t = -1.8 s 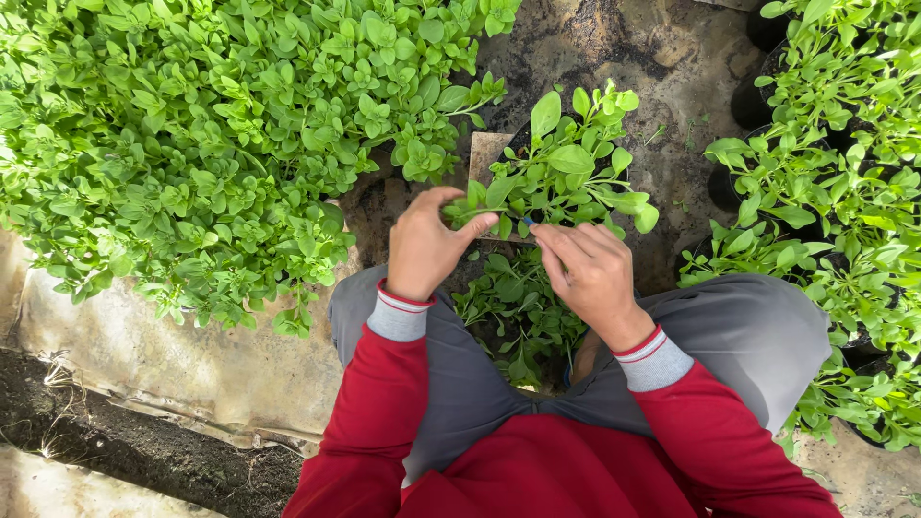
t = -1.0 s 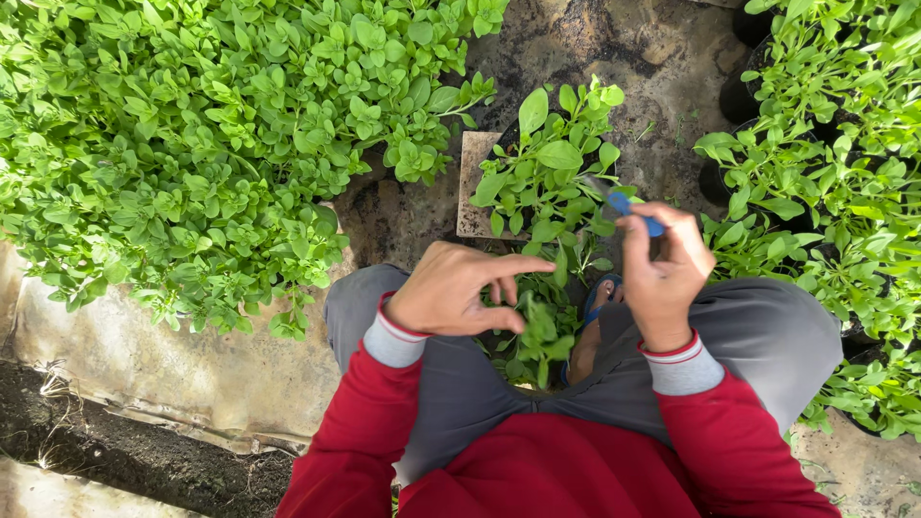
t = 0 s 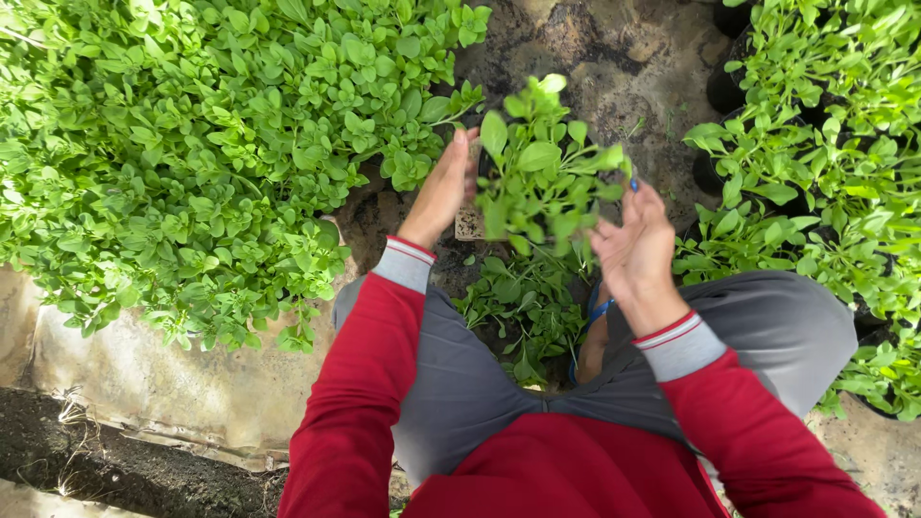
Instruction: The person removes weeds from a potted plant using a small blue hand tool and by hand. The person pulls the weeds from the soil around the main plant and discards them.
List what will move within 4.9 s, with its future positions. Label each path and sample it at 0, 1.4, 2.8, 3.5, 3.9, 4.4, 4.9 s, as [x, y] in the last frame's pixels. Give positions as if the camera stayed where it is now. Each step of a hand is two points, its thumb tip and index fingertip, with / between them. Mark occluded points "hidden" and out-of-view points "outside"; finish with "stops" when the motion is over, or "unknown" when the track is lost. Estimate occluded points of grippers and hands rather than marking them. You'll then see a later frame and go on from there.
small blue hand tool: [633, 183] [649, 197] [566, 210] [555, 217] [558, 217] [587, 213] [563, 205]
leafy plant in black pot: [544, 167] [562, 160] stops
left hand: [459, 132]/[477, 126] [521, 211]/[520, 202] [536, 183]/[532, 134] [516, 201]/[514, 192] [512, 198]/[508, 190] [532, 203]/[523, 194] [529, 187]/[528, 178]
right hand: [640, 196]/[630, 179] [647, 204]/[658, 195] [567, 219]/[566, 207] [553, 229]/[554, 215] [555, 227]/[557, 214] [587, 223]/[588, 212] [562, 216]/[561, 200]

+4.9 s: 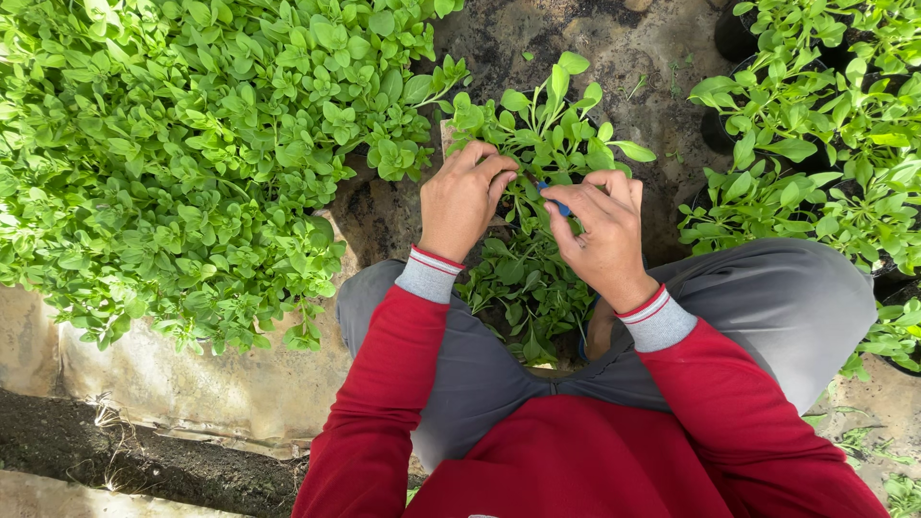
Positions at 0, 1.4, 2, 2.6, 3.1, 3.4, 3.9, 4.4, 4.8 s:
small blue hand tool: [550, 196] [542, 218] [577, 235] [563, 231] [552, 232] [597, 205] [615, 209] [612, 223] [619, 217]
left hand: [513, 177]/[512, 167] [505, 200]/[502, 187] [524, 221]/[521, 211] [512, 236]/[507, 227] [504, 237]/[501, 227] [544, 278]/[533, 248] [505, 247]/[507, 237] [555, 233]/[548, 213] [541, 215]/[538, 206]
right hand: [549, 207]/[547, 191] [544, 231]/[540, 221] [565, 235]/[565, 228] [565, 237]/[559, 224] [557, 236]/[544, 227] [602, 210]/[597, 200] [622, 215]/[617, 203] [619, 229]/[615, 218] [625, 223]/[621, 211]

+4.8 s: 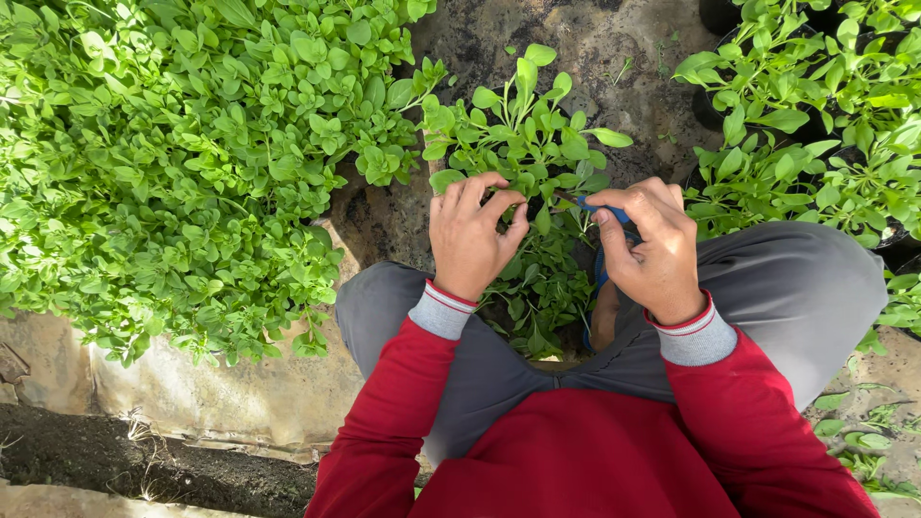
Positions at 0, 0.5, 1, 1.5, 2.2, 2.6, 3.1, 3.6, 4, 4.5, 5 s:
small blue hand tool: [593, 206] [591, 206] [589, 206] [587, 207] [563, 221] [602, 200] [576, 188] [536, 173] hidden hidden hidden
left hand: [520, 209]/[516, 201] [517, 212]/[513, 204] [517, 216]/[512, 207] [530, 270]/[516, 256] [531, 249]/[518, 240] [536, 229]/[532, 198] [508, 177]/[500, 166] [494, 166]/[486, 156] [496, 170]/[488, 160] [508, 194]/[520, 158] [493, 169]/[524, 134]
right hand: [600, 211]/[594, 199] [580, 191]/[571, 179] [578, 191]/[567, 180] [594, 212]/[586, 203] [570, 223]/[560, 215] [614, 202]/[607, 195] [589, 199]/[581, 187] [558, 193]/[541, 181] [542, 179]/[523, 164] [576, 198]/[562, 186] [570, 206]/[557, 192]

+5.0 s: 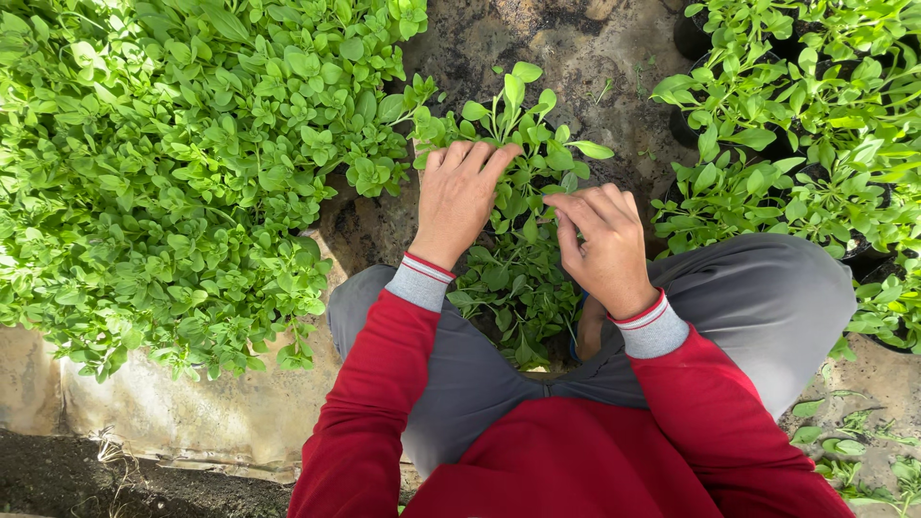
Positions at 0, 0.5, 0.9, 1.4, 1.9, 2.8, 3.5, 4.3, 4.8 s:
small blue hand tool: hidden [528, 199] hidden hidden hidden [574, 217] [529, 242] [519, 238] [516, 235]
left hand: [486, 180]/[515, 146] [502, 176]/[515, 127] [500, 177]/[507, 134] [502, 197]/[483, 169] [499, 199]/[483, 181] [455, 202]/[451, 188] [497, 212]/[492, 203] [491, 207]/[490, 201] [492, 207]/[489, 201]
right hand: [561, 214]/[549, 200] [546, 223]/[527, 204] [536, 212]/[525, 192] [562, 214]/[553, 196] [577, 213]/[570, 195] [573, 230]/[578, 217] [527, 254]/[528, 242] [517, 253]/[514, 237] [514, 251]/[511, 235]

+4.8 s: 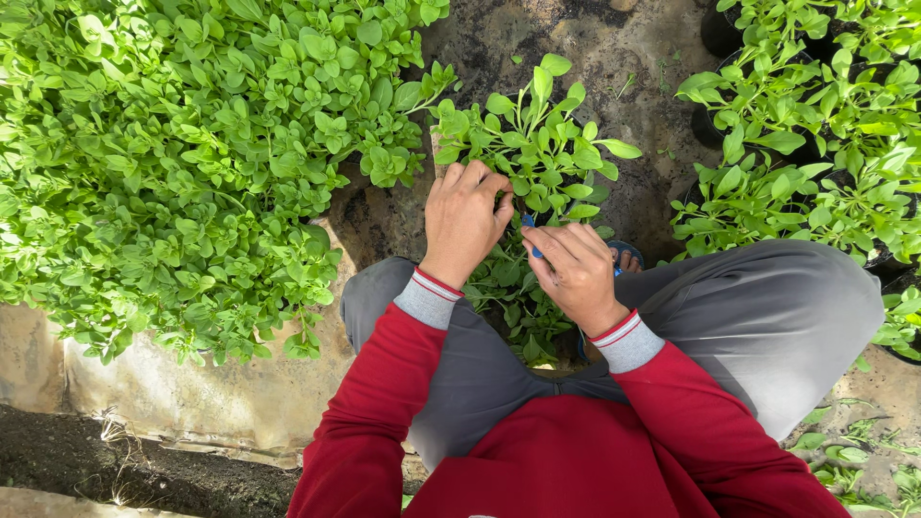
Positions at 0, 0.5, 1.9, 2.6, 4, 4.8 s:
left hand: [505, 199]/[503, 192] [499, 237]/[484, 238] [502, 209]/[499, 196] [505, 206]/[496, 196] [490, 196]/[481, 190] [499, 199]/[496, 186]
right hand: [527, 244]/[526, 229] [536, 240]/[538, 227] [535, 237]/[533, 220] [541, 232]/[536, 217] [543, 229]/[543, 214] [534, 233]/[531, 216]

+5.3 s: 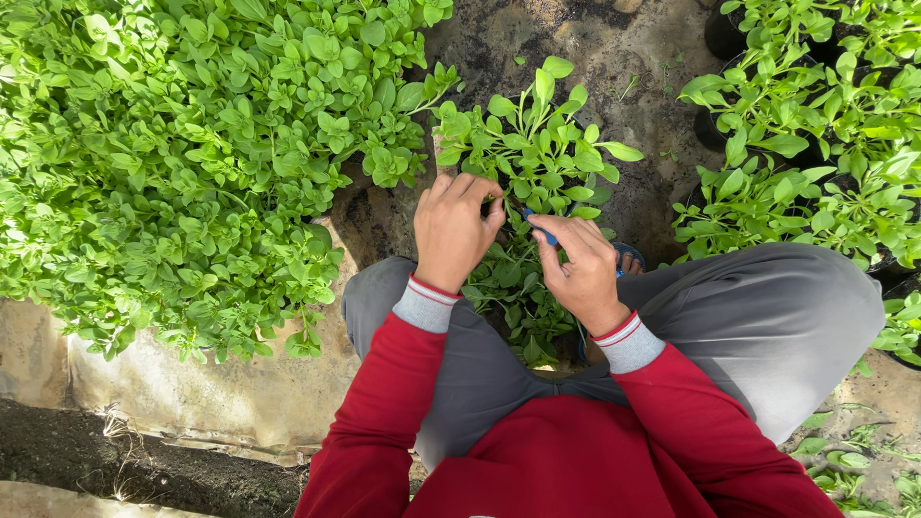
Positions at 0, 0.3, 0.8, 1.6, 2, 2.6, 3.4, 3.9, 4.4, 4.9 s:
small blue hand tool: [534, 222] [534, 228] [574, 215] [629, 103] [676, 111] [691, 130] [647, 158] [607, 203] [615, 210] [557, 231]
left hand: [496, 202]/[495, 196] [512, 260]/[492, 252] [442, 158]/[437, 145] [461, 173]/[449, 144] [495, 187]/[494, 178] [500, 188]/[499, 180] [519, 294]/[513, 271] [522, 202]/[516, 189] [522, 207]/[499, 201] [506, 220]/[498, 207]
right hand: [538, 233]/[534, 218] [535, 235]/[533, 223] [580, 228]/[583, 212] [618, 119]/[641, 87] [666, 141]/[686, 95] [702, 162]/[696, 112] [646, 175]/[647, 146] [604, 205]/[606, 197] [615, 212]/[616, 204] [561, 238]/[557, 222]

